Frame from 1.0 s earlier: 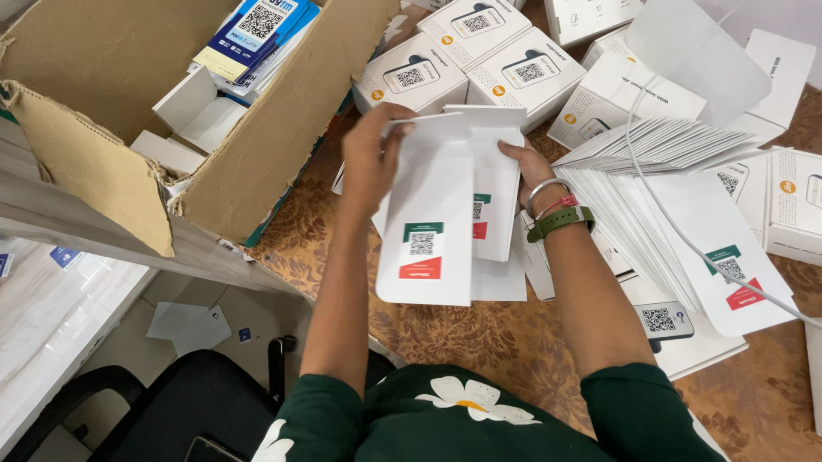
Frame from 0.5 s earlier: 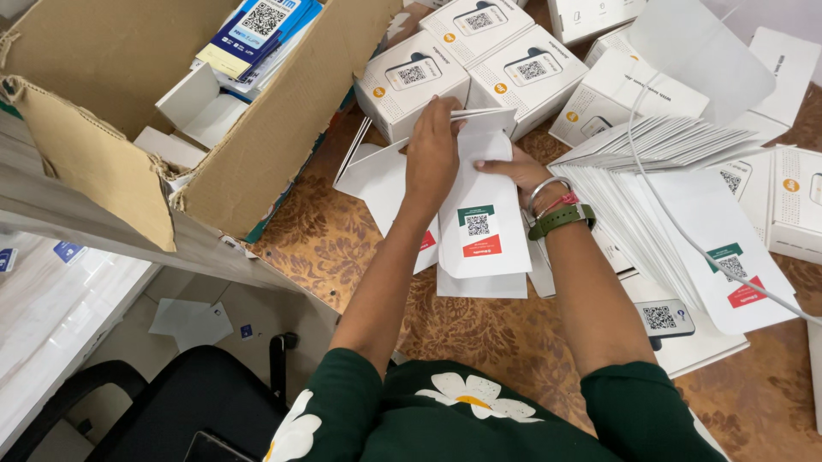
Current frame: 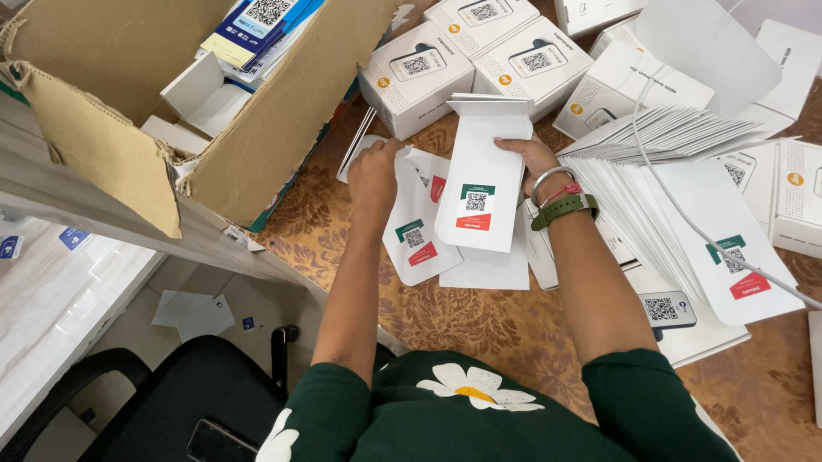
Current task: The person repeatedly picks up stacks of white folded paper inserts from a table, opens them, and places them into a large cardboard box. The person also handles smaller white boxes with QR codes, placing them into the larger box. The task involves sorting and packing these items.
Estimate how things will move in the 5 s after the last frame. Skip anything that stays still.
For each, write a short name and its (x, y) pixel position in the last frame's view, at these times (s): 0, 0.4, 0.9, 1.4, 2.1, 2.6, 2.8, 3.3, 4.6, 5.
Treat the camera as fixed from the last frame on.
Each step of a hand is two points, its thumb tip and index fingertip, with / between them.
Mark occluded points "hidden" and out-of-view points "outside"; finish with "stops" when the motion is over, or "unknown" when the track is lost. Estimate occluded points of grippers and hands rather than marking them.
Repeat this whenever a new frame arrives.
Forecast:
stack of white folded QR inserts: (484, 177) (486, 170) (503, 185) (477, 187) (482, 174) (480, 177) (482, 178) (494, 183) (478, 182) (479, 180)
white folded QR insert: (411, 218) (394, 204) (473, 183) hidden hidden hidden hidden hidden hidden hidden
white folded QR insert: (433, 180) (433, 180) (433, 180) (433, 180) (390, 186) (390, 198) (400, 197) (428, 190) hidden hidden
white folded QR insert: hidden hidden hidden hidden hidden hidden hidden (345, 154) (403, 217) (396, 198)
left hand: (385, 162)/(397, 147) (369, 130)/(381, 120) (459, 110)/(470, 97) (417, 113)/(410, 94) (350, 130)/(350, 130) (364, 142)/(365, 137) (363, 139)/(375, 127) (391, 115)/(401, 105) (380, 144)/(368, 140) (376, 119)/(380, 110)
right hand: (497, 143)/(502, 128) (501, 139)/(501, 130) (514, 116)/(490, 133) (484, 157)/(481, 147) (495, 140)/(489, 139) (495, 140)/(492, 137) (496, 139)/(493, 138) (495, 136)/(491, 139) (489, 145)/(485, 142) (491, 139)/(487, 139)

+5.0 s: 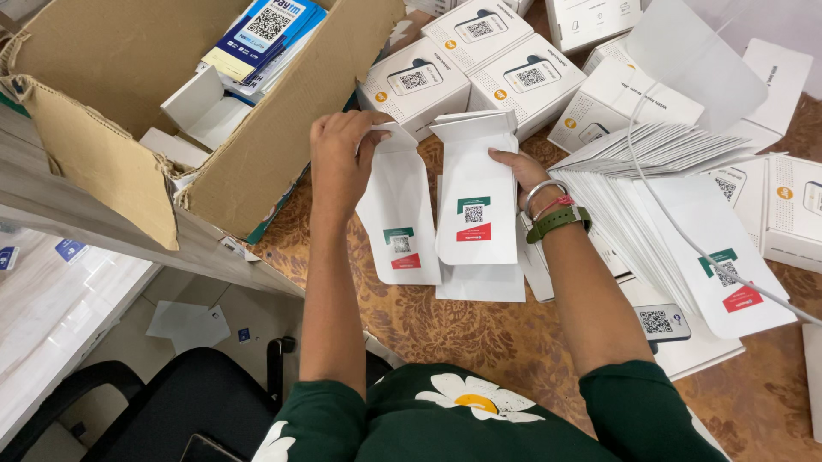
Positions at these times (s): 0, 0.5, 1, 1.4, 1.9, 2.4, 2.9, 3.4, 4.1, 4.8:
stack of white folded QR inserts: (478, 190) (474, 191) (503, 199) (485, 207) (475, 193) (486, 201) (476, 217) (465, 224) (413, 180) (432, 198)
white folded QR insert: (397, 208) (380, 168) (472, 214) (479, 206) hidden hidden hidden hidden hidden hidden
white folded QR insert: hidden (379, 186) (379, 186) (379, 186) (394, 217) (467, 210) hidden hidden hidden hidden
left hand: (378, 130)/(382, 121) (321, 81)/(321, 71) (456, 135)/(453, 125) (469, 129)/(458, 121) (365, 164)/(371, 159) (429, 148)/(425, 129) (442, 152)/(437, 138) (421, 181)/(415, 162) (395, 185)/(395, 148) (405, 176)/(409, 143)
right hand: (490, 150)/(486, 150) (490, 148)/(486, 148) (501, 135)/(485, 153) (476, 167)/(473, 161) (485, 159)/(488, 152) (489, 148)/(481, 152) (464, 179)/(465, 167) (449, 197)/(454, 146) (425, 199)/(427, 154) (442, 224)/(451, 200)

